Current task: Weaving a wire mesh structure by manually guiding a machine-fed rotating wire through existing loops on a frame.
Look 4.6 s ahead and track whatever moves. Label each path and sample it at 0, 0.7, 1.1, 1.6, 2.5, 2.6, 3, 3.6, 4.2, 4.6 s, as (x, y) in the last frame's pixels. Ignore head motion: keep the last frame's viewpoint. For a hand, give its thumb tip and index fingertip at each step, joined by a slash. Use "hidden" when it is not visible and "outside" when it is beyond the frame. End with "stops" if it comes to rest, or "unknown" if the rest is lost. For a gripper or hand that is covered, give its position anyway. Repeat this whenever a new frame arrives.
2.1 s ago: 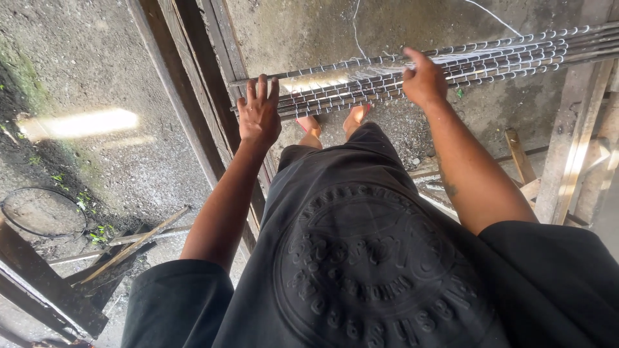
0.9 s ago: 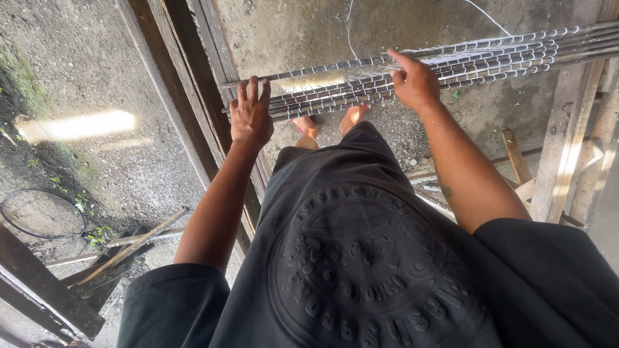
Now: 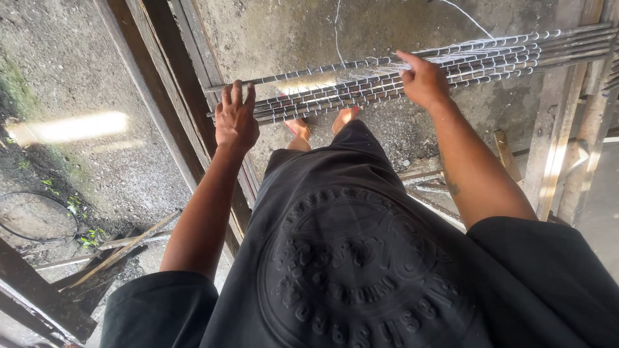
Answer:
left hand: (242, 119)/(251, 83) (245, 123)/(253, 82) (250, 126)/(257, 82) stops
right hand: (404, 74)/(400, 51) (416, 64)/(415, 38) (423, 67)/(422, 39) (430, 62)/(431, 38) (449, 65)/(456, 44) (435, 72)/(432, 47) (448, 67)/(447, 43) (450, 66)/(447, 46) (482, 58)/(494, 34) (480, 58)/(480, 36)

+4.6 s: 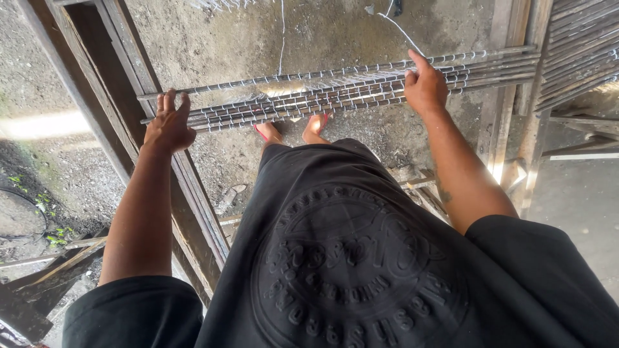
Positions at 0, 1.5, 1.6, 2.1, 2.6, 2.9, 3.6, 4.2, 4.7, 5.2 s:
right hand: (410, 72)/(411, 51) (437, 74)/(447, 52) (423, 77)/(420, 56) (425, 77)/(423, 55) (443, 75)/(449, 51) (456, 71)/(465, 47) (444, 73)/(441, 49) (445, 72)/(445, 47) (458, 74)/(455, 50) (475, 70)/(475, 43)

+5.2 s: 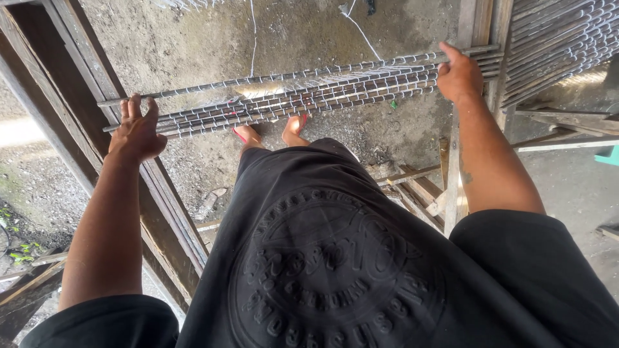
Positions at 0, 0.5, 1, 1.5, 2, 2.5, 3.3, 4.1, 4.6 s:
thin rod hung with white strands: hidden hidden hidden hidden hidden hidden (280, 11) (284, 48) (282, 50)
left hand: (152, 140)/(152, 94) (151, 140)/(153, 94) (149, 138)/(152, 98) (154, 130)/(146, 101) (129, 77)/(111, 44) outside (117, 44)/(96, 30) (149, 102)/(135, 73) (130, 102)/(130, 90)
right hand: (445, 69)/(444, 43) (441, 71)/(436, 47) (448, 78)/(446, 48) (398, 40)/(398, 19) (336, 49)/(338, 40) (244, 59)/(240, 51) (295, 37)/(292, 9) (246, 83)/(234, 60) (258, 85)/(246, 67)

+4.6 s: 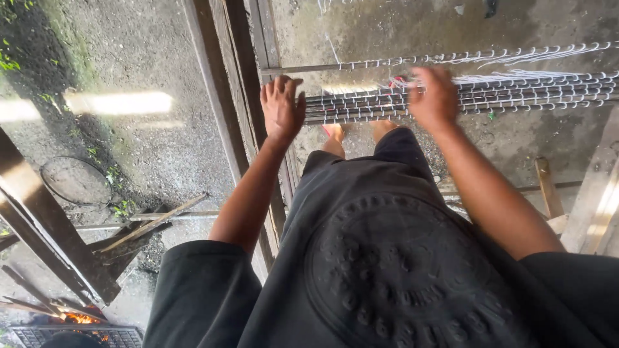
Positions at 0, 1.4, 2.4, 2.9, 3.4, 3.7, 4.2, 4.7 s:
thin rod hung with white strands: (464, 57) (458, 53) (425, 52) (411, 48) (405, 46) (419, 44) stops
left hand: (299, 93)/(299, 83) (302, 70)/(300, 66) (305, 67)/(302, 57) (307, 63)/(303, 55) stops
right hand: (417, 88)/(412, 70) (346, 67)/(344, 65) (326, 66)/(326, 80) (329, 65)/(334, 78) (344, 85)/(349, 74) (363, 77)/(361, 72) (351, 64)/(348, 78) (352, 63)/(355, 77)

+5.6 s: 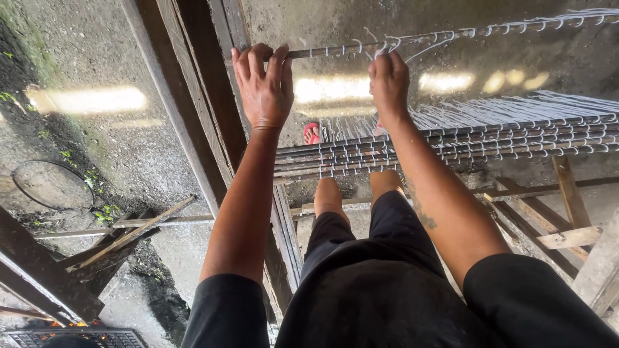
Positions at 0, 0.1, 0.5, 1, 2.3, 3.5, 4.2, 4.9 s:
thin rod hung with white strands: (450, 35) (450, 35) (449, 36) (450, 37) (462, 36) (463, 36) (470, 36) (476, 36)
right hand: (380, 57)/(376, 71) (375, 59)/(371, 70) (382, 51)/(377, 70) (378, 53)/(375, 60) (411, 48)/(408, 71) (431, 56)/(428, 66) (444, 38)/(447, 26) (460, 54)/(455, 63)

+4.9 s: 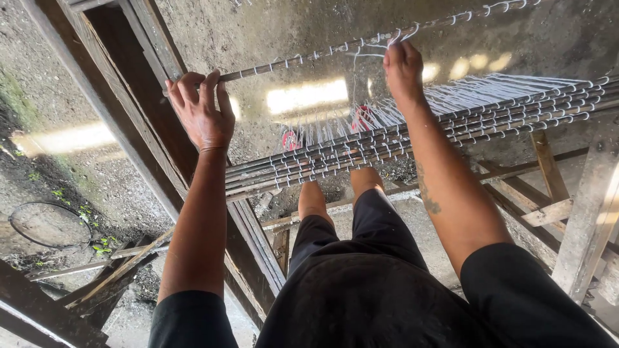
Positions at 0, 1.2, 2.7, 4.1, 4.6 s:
thin rod hung with white strands: (392, 36) (436, 32) (444, 22) (441, 30) (445, 29)
left hand: (216, 82)/(216, 74) (220, 94)/(210, 71) (240, 133)/(217, 71) stops
right hand: (391, 52)/(388, 62) (461, 45)/(465, 33) (476, 19)/outside (449, 34)/(446, 49) (490, 28)/(477, 41)

